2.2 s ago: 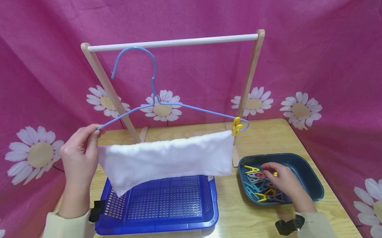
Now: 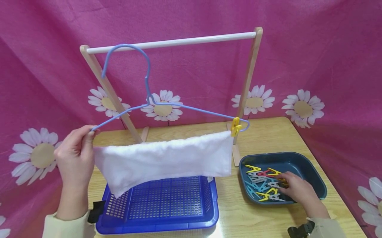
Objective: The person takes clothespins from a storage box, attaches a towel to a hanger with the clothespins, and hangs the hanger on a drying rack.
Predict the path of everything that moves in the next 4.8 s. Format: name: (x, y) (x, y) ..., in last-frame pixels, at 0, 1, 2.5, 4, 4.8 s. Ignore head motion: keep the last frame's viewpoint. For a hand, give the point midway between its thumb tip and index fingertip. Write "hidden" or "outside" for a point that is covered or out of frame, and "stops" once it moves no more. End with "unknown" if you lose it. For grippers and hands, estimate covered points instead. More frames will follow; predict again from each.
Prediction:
blue wire hanger: (150, 104) (151, 106) (154, 106) (162, 105) (166, 105)
white towel: (165, 160) (163, 161) (163, 159) (169, 159) (172, 157)
gray clothespin: (273, 183) (273, 183) (276, 181) (278, 175) (276, 168)
left hand: (102, 127) (102, 129) (104, 130) (111, 126) (115, 125)
right hand: (276, 183) (276, 182) (276, 181) (277, 174) (276, 166)

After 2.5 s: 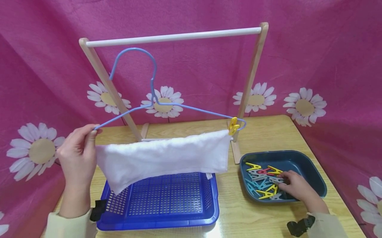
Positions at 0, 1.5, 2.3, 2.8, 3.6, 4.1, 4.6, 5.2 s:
blue wire hanger: (155, 103) (163, 102) (167, 102) (168, 103) (168, 106) stops
white towel: (164, 157) (171, 157) stops
yellow clothespin: (233, 126) (241, 127) (242, 126) (242, 126) (239, 129) stops
gray clothespin: (276, 180) (278, 173) (277, 166) (273, 160) (271, 161) (266, 156) (258, 157) (250, 157)
left hand: (104, 126) (111, 123) (115, 122) (116, 122) (114, 122) (114, 123) stops
right hand: (276, 179) (277, 172) (277, 165) (274, 159) (272, 160) (268, 156) (259, 154) (251, 154)

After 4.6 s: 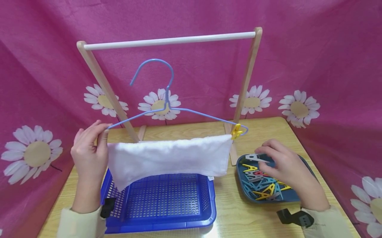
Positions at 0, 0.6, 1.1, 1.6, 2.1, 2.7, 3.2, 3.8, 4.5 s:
blue wire hanger: (167, 108) (168, 108) (169, 108) (171, 107) (172, 104) (177, 102) (185, 102) (191, 105) (194, 105)
white towel: (170, 157) (170, 158) (171, 159) (173, 159) (176, 157) (181, 158) (188, 157) (191, 159) (193, 160)
yellow clothespin: (236, 132) (237, 132) (238, 131) (241, 131) (246, 126) (251, 126) (257, 128) (263, 132) (265, 134)
gray clothespin: (255, 158) (247, 158) (243, 157) (236, 156) (230, 151) (224, 152) (216, 153) (212, 152) (204, 151)
left hand: (115, 126) (115, 126) (115, 126) (116, 125) (118, 124) (124, 123) (131, 123) (135, 123) (139, 123)
right hand: (256, 155) (248, 155) (241, 154) (236, 153) (231, 151) (225, 150) (218, 150) (213, 149) (207, 148)

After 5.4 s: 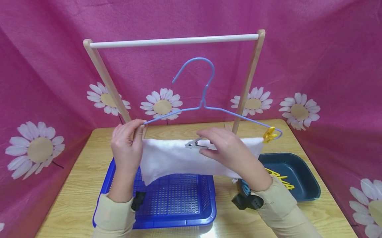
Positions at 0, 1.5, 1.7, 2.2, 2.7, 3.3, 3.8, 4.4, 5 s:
blue wire hanger: (203, 106) (211, 107) (212, 107) (213, 108) (215, 108) (220, 111) stops
white towel: (198, 160) (205, 163) (205, 164) (205, 166) (207, 166) stops
yellow clothespin: (270, 135) (277, 135) (278, 135) (279, 135) (280, 134) (284, 136) stops
gray clothespin: (195, 145) (185, 143) (183, 143) (175, 142) (176, 142) (174, 141) (168, 137) (164, 137) (162, 138)
left hand: (148, 122) (156, 123) (157, 124) (159, 124) (162, 126) (166, 128) stops
right hand: (200, 142) (190, 140) (188, 139) (181, 138) (181, 138) (180, 137) (174, 130) (168, 129) (167, 136)

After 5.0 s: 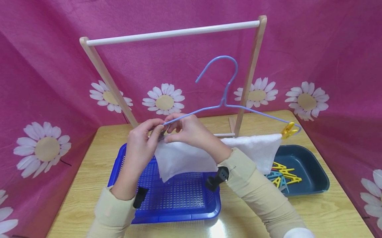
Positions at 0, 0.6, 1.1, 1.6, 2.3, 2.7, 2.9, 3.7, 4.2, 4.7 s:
blue wire hanger: (223, 104) (222, 102) (221, 101) (222, 104) (223, 104) (219, 99) (217, 98) (216, 96) (196, 91) (181, 87)
white towel: (209, 159) (208, 159) (207, 158) (204, 159) (202, 157) (218, 140) (218, 140) (217, 141) (199, 150) (204, 148)
yellow clothespin: (289, 130) (288, 127) (289, 124) (288, 128) (292, 129) (285, 118) (286, 117) (284, 115) (270, 108) (279, 106)
gray clothespin: (162, 134) (162, 133) (160, 133) hidden hidden hidden hidden hidden (139, 142) (131, 139)
left hand: (167, 124) (167, 124) (166, 123) (166, 124) (167, 126) (165, 125) (163, 124) (164, 124) (146, 122) (133, 122)
right hand: (167, 132) (166, 130) (166, 119) (165, 117) (158, 121) (157, 129) (157, 130) (159, 134) (189, 128) (297, 110)

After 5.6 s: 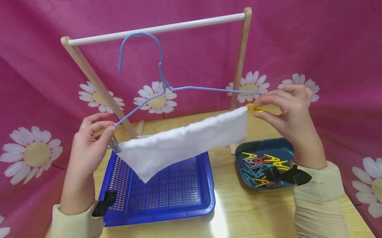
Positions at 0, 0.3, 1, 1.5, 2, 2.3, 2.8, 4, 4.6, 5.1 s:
blue wire hanger: (168, 89) (172, 94) (175, 100) (177, 103) (183, 105) (186, 109) (178, 97) (182, 92) (180, 91) (180, 95)
white towel: (185, 141) (183, 148) (183, 151) (183, 151) (183, 148) (184, 150) (190, 150) (198, 150) (186, 147) (185, 150)
yellow clothespin: (254, 108) (255, 109) (251, 119) (253, 119) (253, 118) (252, 119) (258, 110) (268, 108) (245, 108) (247, 115)
gray clothespin: (115, 145) (114, 147) (112, 147) (112, 147) (115, 145) (116, 146) (122, 146) (127, 146) (120, 145) (119, 145)
left hand: (121, 126) (122, 126) (121, 128) (119, 130) (123, 130) (124, 131) (129, 129) (131, 127) (127, 124) (126, 124)
right hand: (256, 109) (257, 111) (252, 118) (253, 118) (253, 118) (254, 120) (257, 110) (264, 102) (258, 107) (253, 101)

